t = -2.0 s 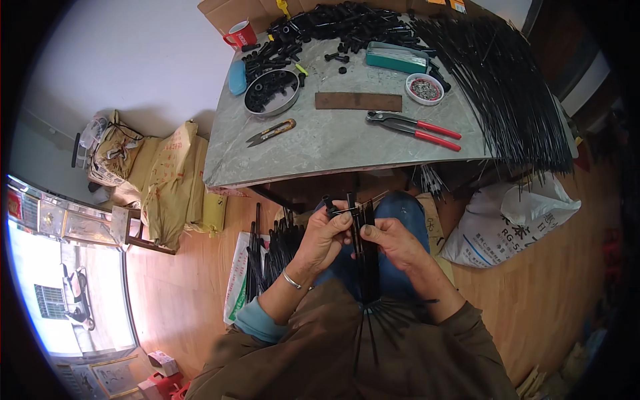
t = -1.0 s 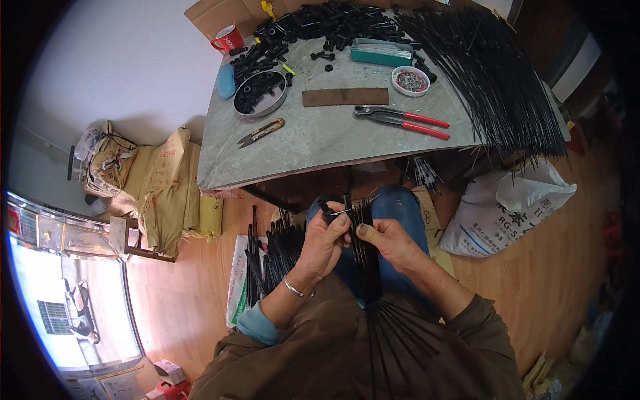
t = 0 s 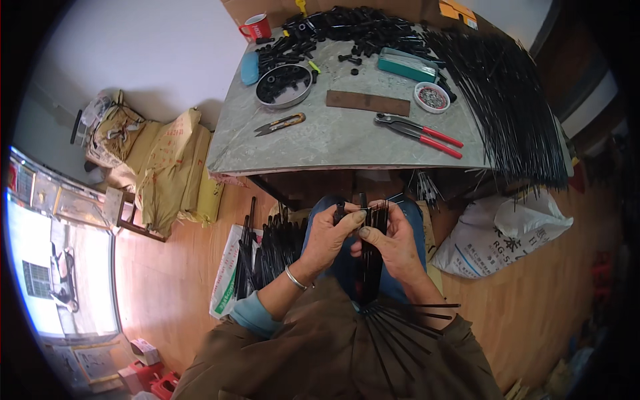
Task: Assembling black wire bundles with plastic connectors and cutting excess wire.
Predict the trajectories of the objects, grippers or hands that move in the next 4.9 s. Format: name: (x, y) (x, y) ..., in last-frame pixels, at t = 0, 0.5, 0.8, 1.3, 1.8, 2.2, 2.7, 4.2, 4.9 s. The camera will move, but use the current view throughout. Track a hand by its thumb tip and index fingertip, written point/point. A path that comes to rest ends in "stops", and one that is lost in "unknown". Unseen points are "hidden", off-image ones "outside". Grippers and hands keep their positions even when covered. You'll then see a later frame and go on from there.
black plastic connector cap: (339, 211) (356, 178) (358, 173) (366, 176) (363, 176) (363, 176) (365, 176) (367, 184) (367, 191)
left hand: (357, 212)/(361, 213) (346, 155)/(373, 180) (348, 149)/(375, 175) (371, 178)/(375, 173) (368, 181)/(376, 172) (365, 180)/(376, 171) (366, 183)/(375, 176) (368, 218)/(370, 200) (364, 227)/(368, 209)
right hand: (363, 228)/(370, 208) (367, 225)/(370, 218) (364, 226)/(367, 220) (364, 223)/(367, 218) (364, 220)/(367, 215) (367, 220)/(369, 214) (367, 218)/(370, 214) (368, 230)/(366, 226) (375, 232)/(360, 230)

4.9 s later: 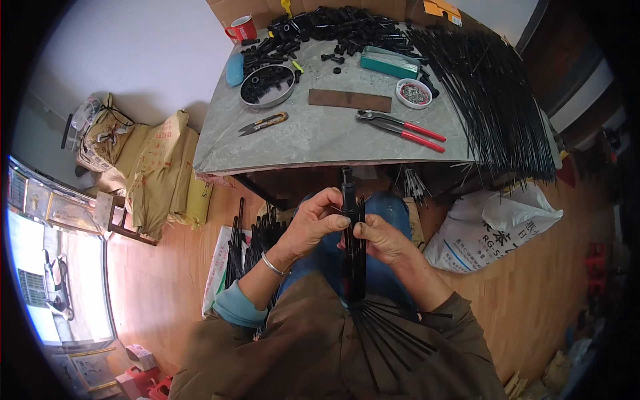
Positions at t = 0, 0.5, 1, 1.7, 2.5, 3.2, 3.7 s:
black umbrella rib bundle: (355, 268) (359, 259) (350, 224) (346, 222) (338, 225) (342, 227) (349, 225)
black plastic connector cap: (348, 186) (355, 175) (365, 157) (351, 157) (342, 164) (352, 175) (361, 182)
left hand: (345, 221)/(349, 204) (344, 216)/(339, 182) (356, 191)/(351, 177) (350, 186)/(346, 171) (347, 191)/(349, 180) (350, 220)/(351, 209) (355, 192)/(359, 191)
right hand: (357, 227)/(343, 225) (358, 213)/(348, 204) (355, 192)/(355, 180) (350, 197)/(354, 195) (342, 198)/(347, 207) (353, 192)/(354, 204) (383, 203)/(370, 210)

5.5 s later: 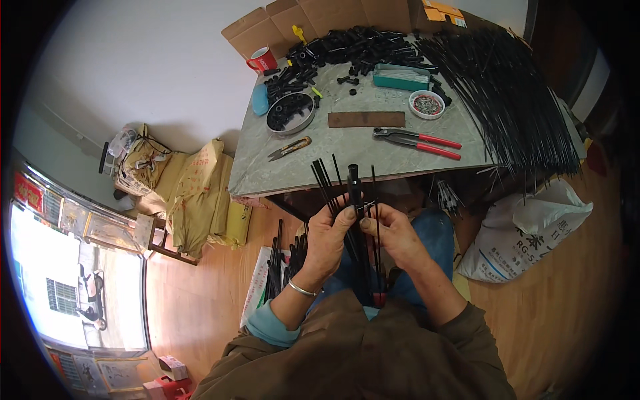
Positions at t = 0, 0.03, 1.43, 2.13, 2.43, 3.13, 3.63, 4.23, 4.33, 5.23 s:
black umbrella rib bundle: (358, 240) (358, 241) (360, 238) (360, 241) (355, 240) (354, 242) (353, 245) (353, 251) (355, 250) (283, 201)
black plastic connector cap: (354, 183) (354, 183) (362, 181) (359, 184) (354, 181) (351, 184) (350, 187) (355, 192) (355, 190) (224, 166)
left hand: (352, 210)/(356, 196) (352, 209)/(356, 196) (353, 204)/(359, 194) (356, 210)/(359, 200) (352, 208)/(357, 198) (348, 207)/(354, 199) (346, 212)/(356, 202) (346, 218)/(362, 209) (345, 215)/(362, 208) (228, 174)/(246, 167)
right hand: (359, 220)/(364, 224) (359, 219)/(364, 223) (368, 215)/(368, 219) (361, 220)/(363, 228) (364, 223)/(365, 221) (355, 227)/(364, 235) (359, 226)/(365, 235) (356, 232)/(365, 234) (357, 229)/(367, 224) (341, 239)/(341, 216)

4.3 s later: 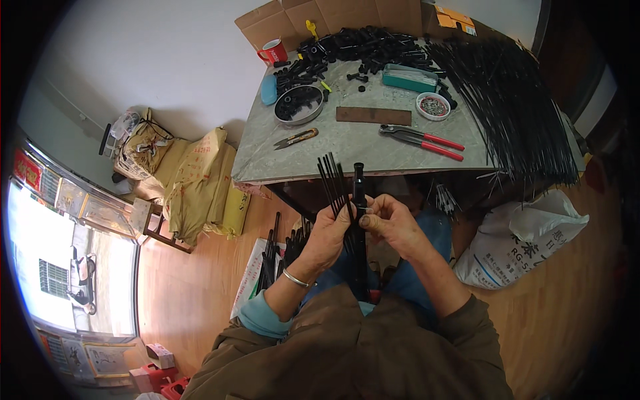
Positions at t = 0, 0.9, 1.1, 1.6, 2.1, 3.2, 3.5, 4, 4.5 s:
black umbrella rib bundle: (356, 240) (287, 189) (297, 202) (367, 190) (364, 185) (320, 226) (321, 227) (325, 227) (334, 230)
black plastic connector cap: (359, 181) (230, 150) (229, 194) hidden hidden (302, 177) (303, 178) (307, 176) (318, 179)
left hand: (349, 204)/(365, 199) (235, 157)/(253, 153) (236, 190)/(248, 187) (360, 202)/(362, 196) (348, 201)/(349, 197) (308, 198)/(317, 191) (310, 200)/(317, 193) (313, 199)/(321, 190) (322, 202)/(324, 188)
right hand: (359, 220)/(368, 217) (341, 230)/(343, 208) (364, 210)/(360, 191) (346, 173)/(331, 168) (360, 182)/(334, 170) (324, 209)/(323, 200) (325, 209)/(325, 192) (329, 206)/(328, 192) (338, 198)/(339, 192)

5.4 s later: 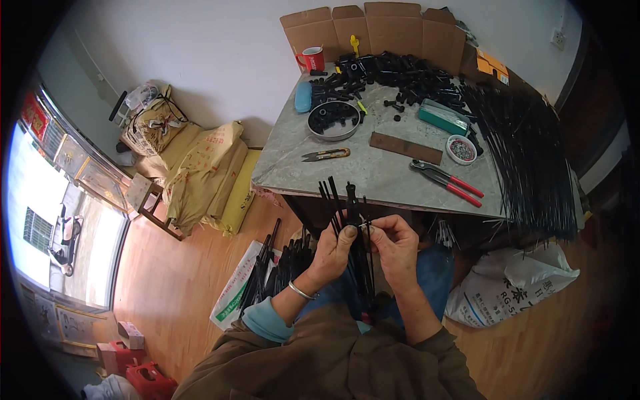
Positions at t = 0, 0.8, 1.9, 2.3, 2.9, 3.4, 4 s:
left hand: (354, 226)/(358, 216) (352, 223)/(353, 215) (355, 222)/(368, 216) (355, 221)/(373, 218) (350, 225)/(374, 228) (352, 230)/(370, 228) (354, 233)/(367, 227)
right hand: (369, 227)/(372, 224) (368, 234)/(368, 230) (370, 231)/(377, 221) (368, 230)/(372, 214) (368, 239)/(377, 220) (367, 242)/(376, 229) (368, 243)/(371, 239)

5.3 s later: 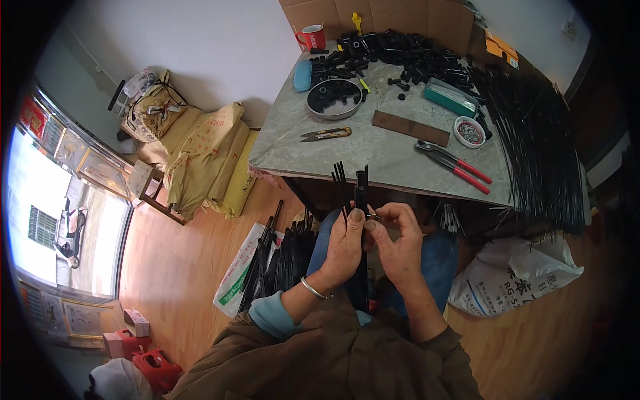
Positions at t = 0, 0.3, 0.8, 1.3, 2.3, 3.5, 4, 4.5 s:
black umbrella rib bundle: (359, 244) (359, 245) (367, 246) (372, 242) (366, 237) (381, 245) (377, 239) (374, 237)
black plastic connector cap: (361, 188) (360, 189) (371, 190) (380, 187) (373, 181) (400, 200) (391, 193) (389, 193)
red-handled cutting pliers: (453, 164) (453, 164) (453, 164) (454, 164) (422, 229) (425, 280) (421, 274) (422, 268)
left hand: (356, 206)/(370, 216) (357, 209)/(371, 218) (365, 214)/(377, 227) (373, 209)/(386, 216) (367, 198)/(380, 207) (386, 218)/(393, 221) (378, 210)/(393, 221) (374, 207)/(394, 226)
right hand: (373, 222)/(382, 214) (379, 221)/(378, 226) (388, 219)/(381, 220) (459, 175)/(466, 170) (435, 243)/(439, 233) (425, 299)/(424, 291) (424, 299)/(426, 295) (425, 279)/(418, 288)

